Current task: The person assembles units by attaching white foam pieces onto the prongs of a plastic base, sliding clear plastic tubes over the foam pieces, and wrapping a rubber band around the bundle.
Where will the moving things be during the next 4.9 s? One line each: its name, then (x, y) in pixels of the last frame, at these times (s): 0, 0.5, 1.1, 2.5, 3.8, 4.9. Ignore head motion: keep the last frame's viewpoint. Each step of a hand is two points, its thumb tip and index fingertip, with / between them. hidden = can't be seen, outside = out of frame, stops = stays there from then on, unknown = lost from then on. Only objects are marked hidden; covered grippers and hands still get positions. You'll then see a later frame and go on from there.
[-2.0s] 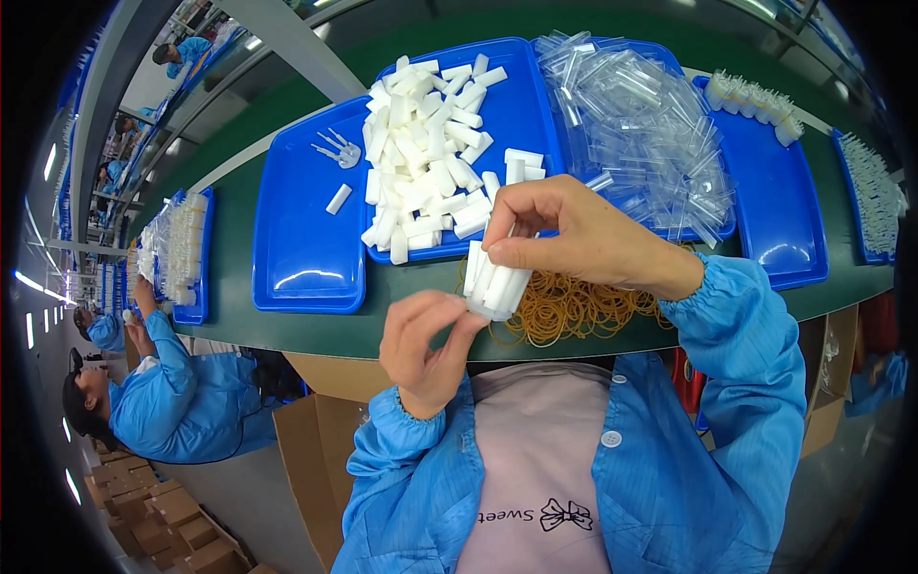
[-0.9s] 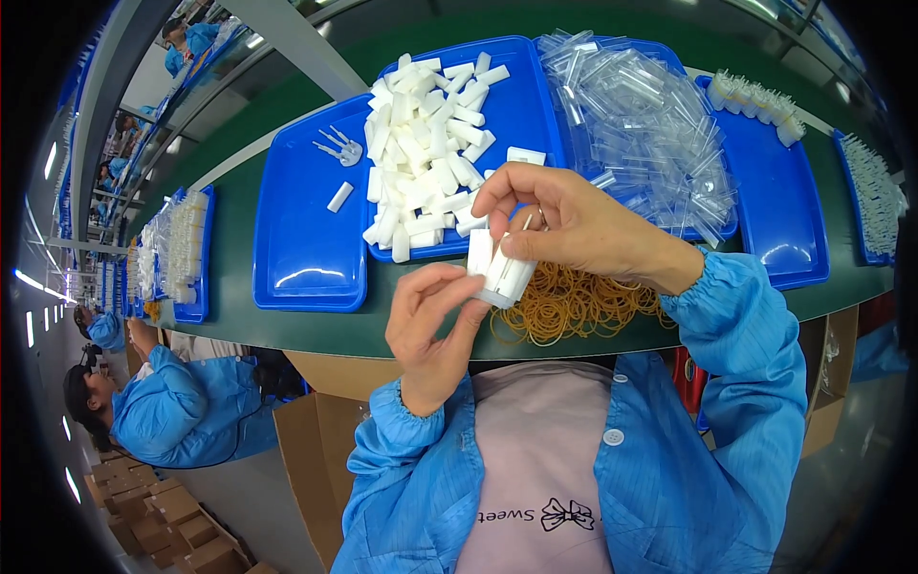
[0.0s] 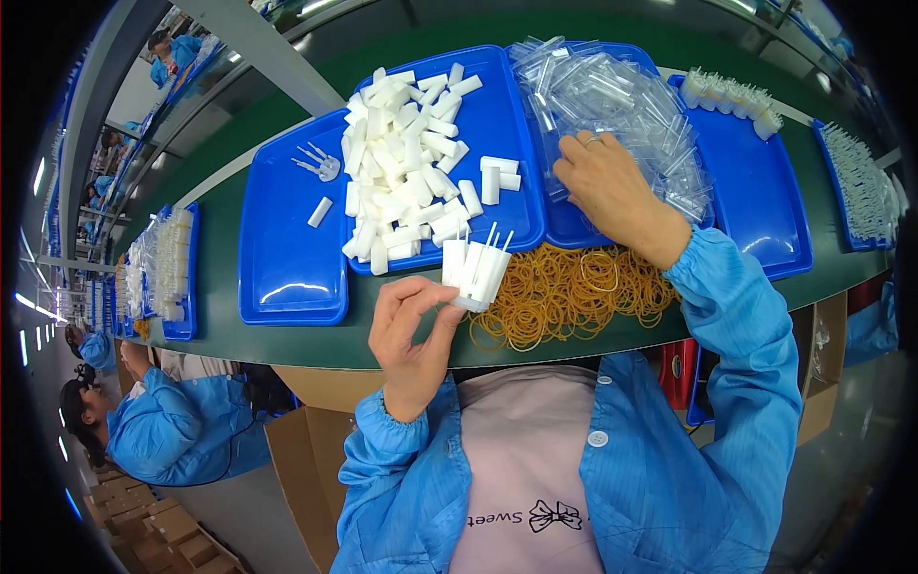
pronged plastic base with white foam pieces: (473, 274) (493, 288) (493, 285) (541, 351) (529, 323) (538, 298)
clear plastic tube: hidden (533, 197) (521, 227) (559, 271) (559, 275) (571, 299)
left hand: (458, 305)/(447, 290) (475, 318)/(468, 304) (471, 312)/(461, 295) (517, 393)/(505, 383) (504, 365)/(501, 352) (511, 331)/(487, 304)
right hand: (572, 188)/(563, 178) (524, 202)/(513, 166) (528, 238)/(505, 197) (549, 277)/(554, 251) (571, 268)/(556, 234) (575, 295)/(582, 266)

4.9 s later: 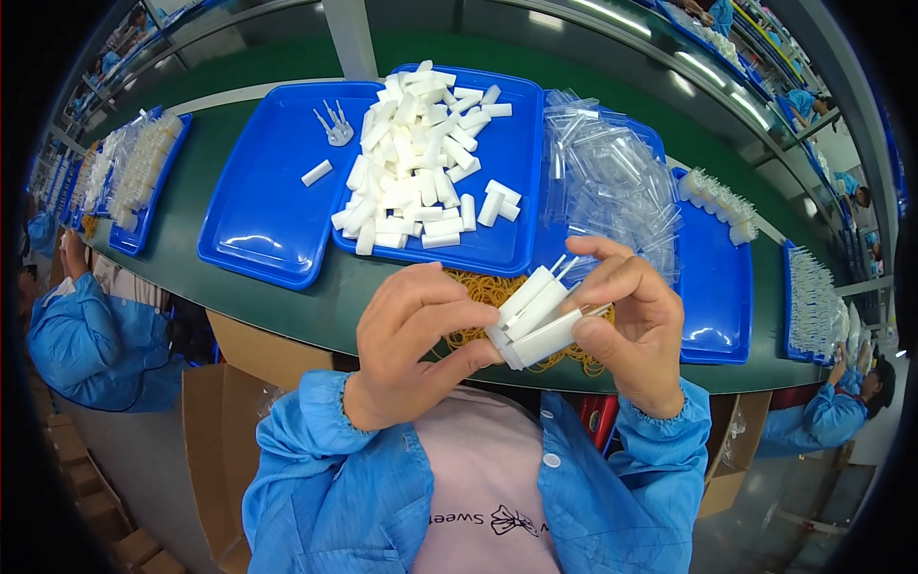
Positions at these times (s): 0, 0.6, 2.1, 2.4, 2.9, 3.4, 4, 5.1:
pronged plastic base with white foam pieces: (534, 323) (526, 307) (519, 310) (531, 319) (535, 332) (542, 349) stops
clear plastic tube: (562, 331) (539, 308) (534, 313) (547, 322) hidden hidden hidden hidden
clear plastic tube: hidden hidden (578, 224) (576, 254) (566, 284) (568, 297) (575, 298) (557, 348)
left hand: (495, 346)/(490, 315) (497, 338)/(492, 320) (492, 343)/(486, 328) (496, 352)/(497, 339) (498, 362)/(501, 349) (501, 377)/(501, 367) (504, 379)/(503, 368) (497, 372)/(512, 359)
right hand: (566, 329)/(580, 306) (570, 221)/(571, 190) (605, 207)/(598, 191) (600, 227)/(596, 223) (588, 250)/(581, 249) (585, 271)/(578, 263) (589, 272)/(580, 266) (573, 332)/(577, 313)

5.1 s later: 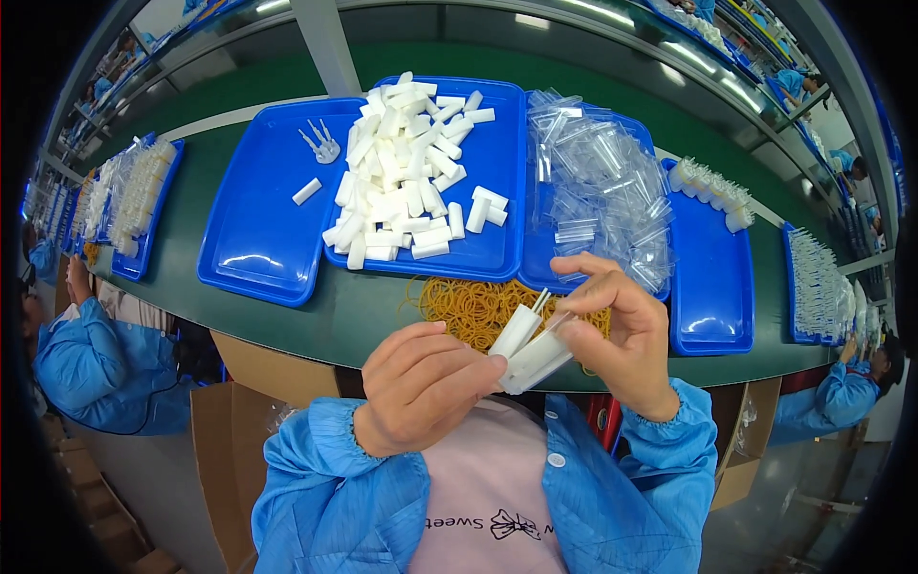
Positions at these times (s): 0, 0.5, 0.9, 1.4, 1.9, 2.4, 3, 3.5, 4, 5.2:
pronged plastic base with white foam pieces: (528, 352) (532, 356) (538, 345) (527, 342) (534, 335) (513, 308) (522, 323) (530, 339) (530, 339) (538, 357)
clear plastic tube: (545, 349) (543, 359) (548, 351) (538, 347) (542, 337) (526, 313) (537, 330) hidden hidden hidden
clear plastic tube: hidden hidden hidden hidden hidden hidden (579, 269) (560, 294) (565, 297) (556, 344)
left hand: (488, 376)/(499, 362) (495, 381)/(503, 364) (507, 373)/(504, 343) (506, 373)/(495, 333) (506, 367)/(501, 342) (487, 337)/(488, 318) (494, 356)/(497, 337) (496, 371)/(502, 353) (496, 373)/(501, 354) (499, 387)/(508, 368)
right hand: (560, 331)/(564, 312) (553, 342)/(560, 329) (567, 329)/(566, 315) (560, 328)/(559, 317) (567, 311)/(557, 298) (579, 224)/(584, 221) (599, 264)/(582, 247) (583, 279)/(556, 268) (580, 301)/(564, 266) (578, 328)/(576, 308)

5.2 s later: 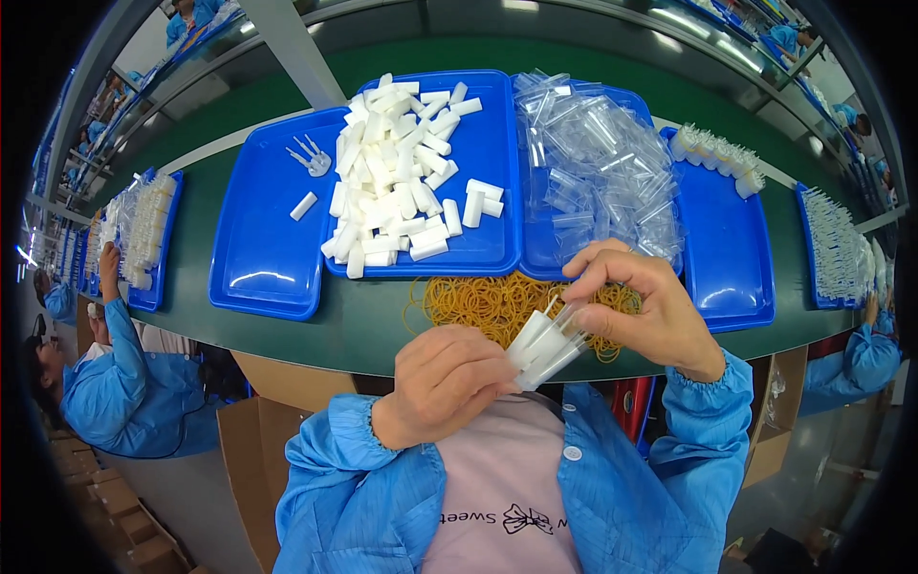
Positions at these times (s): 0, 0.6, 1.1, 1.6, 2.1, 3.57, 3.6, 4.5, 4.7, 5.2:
pronged plastic base with white foam pieces: (542, 352) (541, 358) (542, 334) (497, 295) (502, 301) (540, 344) (541, 344) (551, 352) (551, 361) (547, 340)
clear plastic tube: (558, 339) (548, 359) (550, 331) hidden hidden hidden hidden hidden hidden hidden
left hand: (506, 385)/(510, 367) (513, 392)/(508, 379) (517, 359)/(505, 325) (484, 336)/(471, 317) (478, 329)/(466, 310) (501, 376)/(508, 365) (501, 377)/(508, 366) (512, 385)/(521, 376) (514, 393)/(517, 385) (505, 374)/(523, 359)
right hand: (579, 320)/(577, 299) (560, 350)/(555, 330) (569, 316)/(564, 295) (620, 254)/(614, 226) (601, 248)/(596, 232) (606, 283)/(600, 278) (606, 284)/(601, 279) (599, 288)/(588, 288) (592, 292)/(581, 290) (592, 289)/(580, 291)

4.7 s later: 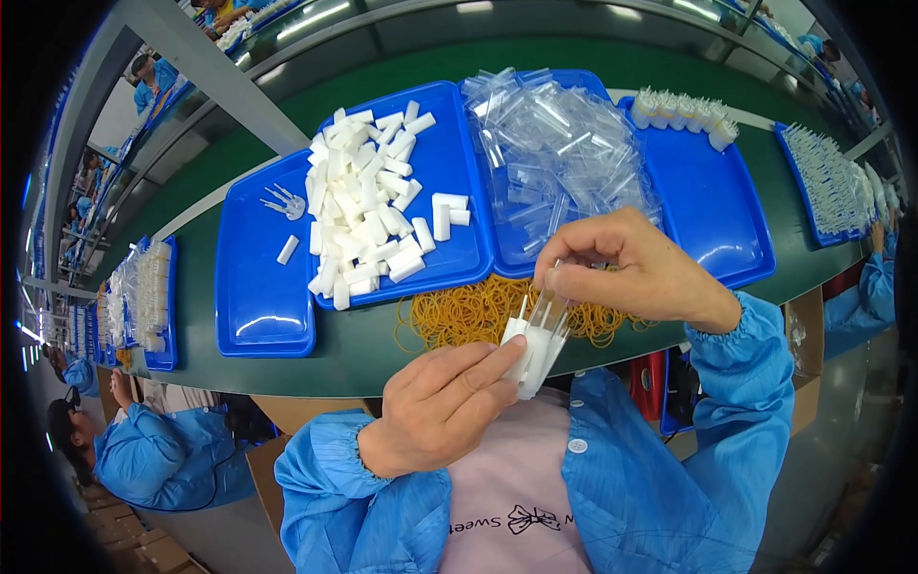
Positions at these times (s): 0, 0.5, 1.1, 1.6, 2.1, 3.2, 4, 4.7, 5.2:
pronged plastic base with white foam pieces: (531, 357) (525, 338) (511, 332) (510, 336) (513, 321) (476, 308) (499, 334) (510, 334) (515, 338)
clear plastic tube: (549, 307) (546, 309) (527, 324) (519, 338) (521, 319) hidden hidden hidden hidden
clear plastic tube: hidden hidden hidden hidden hidden (630, 266) (560, 267) (544, 278) (559, 269)
left hand: (500, 395)/(499, 387) (491, 377)/(501, 360) (482, 366)/(481, 359) (486, 364)/(463, 375) (487, 344)/(473, 319) (453, 335)/(444, 323) (478, 362)/(475, 352) (482, 368)/(491, 354) (484, 374)/(494, 360)
right hand: (553, 284)/(545, 282) (556, 280)/(548, 283) (546, 298)/(547, 286) (525, 326)/(528, 317) (534, 300)/(534, 283) (634, 280)/(637, 260) (576, 264)/(558, 232) (550, 274)/(546, 248) (568, 258)/(560, 238)

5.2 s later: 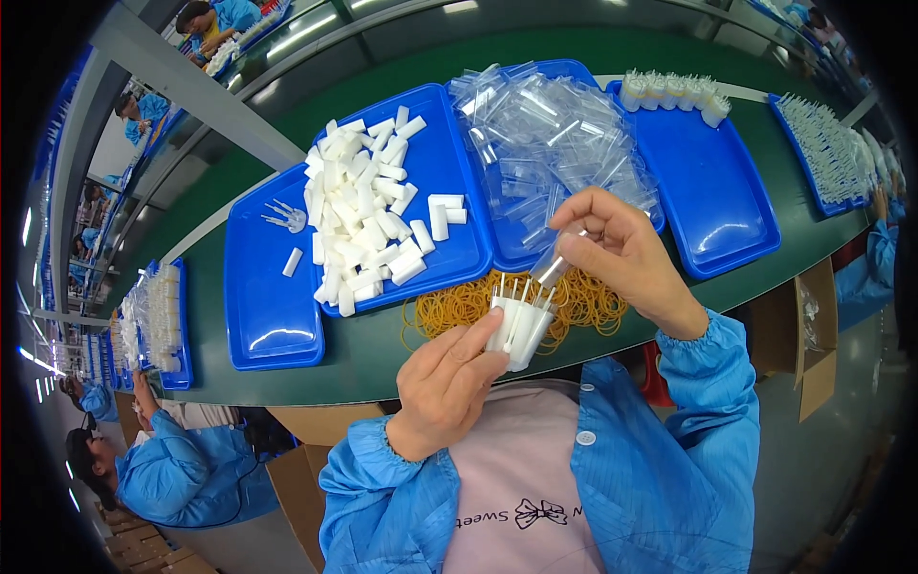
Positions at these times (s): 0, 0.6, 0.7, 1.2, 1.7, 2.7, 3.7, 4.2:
pronged plastic base with white foam pieces: (518, 331) (526, 339) (527, 338) (534, 346) (548, 359) (547, 361) (535, 367) (522, 337)
clear plastic tube: (555, 260) (557, 269) (557, 268) (553, 290) (562, 307) (562, 318) (540, 346) (513, 316)
left hand: (490, 370)/(497, 355) (495, 374)/(505, 361) (496, 373)/(505, 360) (503, 379)/(509, 370) (509, 391)/(517, 380) (508, 396)/(513, 389) (507, 405)/(512, 396) (507, 363)/(464, 297)
right hand: (562, 248)/(554, 229) (565, 254)/(555, 237) (564, 257)/(554, 240) (557, 290)/(551, 263) (565, 310)/(554, 282) (570, 322)/(558, 293) (551, 346)/(540, 315) (538, 341)/(530, 309)

